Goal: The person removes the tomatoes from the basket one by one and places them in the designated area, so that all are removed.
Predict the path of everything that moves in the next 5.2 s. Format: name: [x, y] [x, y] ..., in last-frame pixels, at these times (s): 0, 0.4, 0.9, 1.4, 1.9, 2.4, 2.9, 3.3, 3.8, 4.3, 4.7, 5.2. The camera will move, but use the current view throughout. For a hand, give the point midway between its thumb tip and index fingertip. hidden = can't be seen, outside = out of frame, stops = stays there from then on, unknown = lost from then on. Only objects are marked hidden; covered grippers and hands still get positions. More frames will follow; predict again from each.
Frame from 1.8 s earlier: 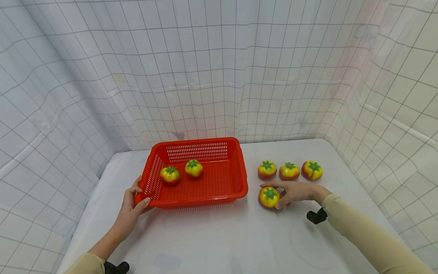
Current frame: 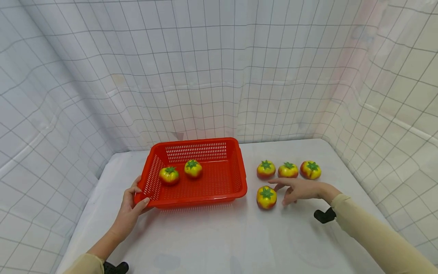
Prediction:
right hand: [268, 192] [271, 182] [257, 161] [223, 154] [204, 153] [193, 154] [188, 156] [187, 161] [187, 166] [187, 168] stops

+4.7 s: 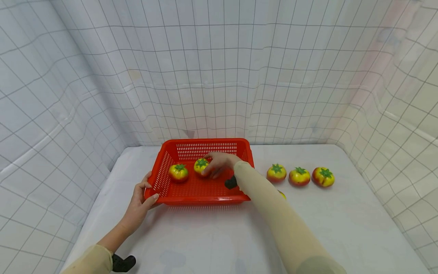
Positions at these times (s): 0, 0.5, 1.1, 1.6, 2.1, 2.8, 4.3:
yellow-red tomato: [202, 167] [202, 168] [202, 168] [202, 167] [204, 162] [211, 155] [246, 157]
right hand: [195, 166] [194, 167] [195, 168] [195, 168] [197, 163] [204, 155] [239, 158]

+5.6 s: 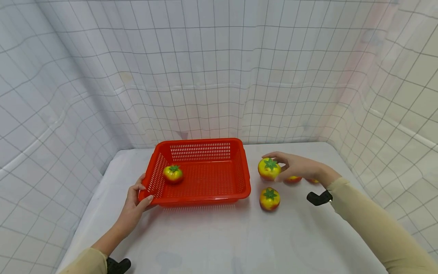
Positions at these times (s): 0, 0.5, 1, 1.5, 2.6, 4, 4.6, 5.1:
yellow-red tomato: [269, 169] [284, 176] [294, 187] [298, 194] [298, 199] stops
right hand: [263, 169] [276, 176] [287, 188] [291, 193] [291, 198] [295, 198] [307, 193] [301, 181]

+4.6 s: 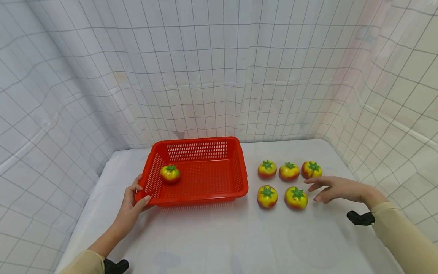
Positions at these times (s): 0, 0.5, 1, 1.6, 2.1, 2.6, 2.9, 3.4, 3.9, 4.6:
right hand: [304, 190] [298, 178] [279, 168] [252, 164] [224, 160] [206, 158] [196, 158] [183, 159] [173, 159] [168, 164]

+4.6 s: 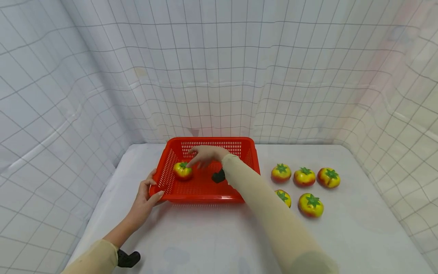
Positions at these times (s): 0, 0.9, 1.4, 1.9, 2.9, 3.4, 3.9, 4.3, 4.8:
yellow-red tomato: [183, 170] [182, 170] [182, 170] [182, 170] [185, 167] [191, 159] [199, 154] [206, 153] [218, 152]
right hand: [181, 160] [178, 171] [178, 172] [177, 171] [179, 168] [184, 160] [192, 154] [199, 153] [211, 152]

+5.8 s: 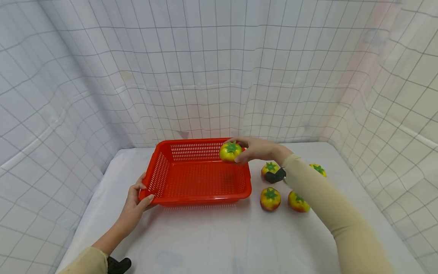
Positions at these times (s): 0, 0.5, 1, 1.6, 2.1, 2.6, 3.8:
yellow-red tomato: [231, 152] [246, 153] [263, 158] [284, 160] [300, 165] [313, 175] [325, 197]
right hand: [223, 153] [239, 153] [256, 158] [277, 160] [293, 165] [305, 174] [318, 195]

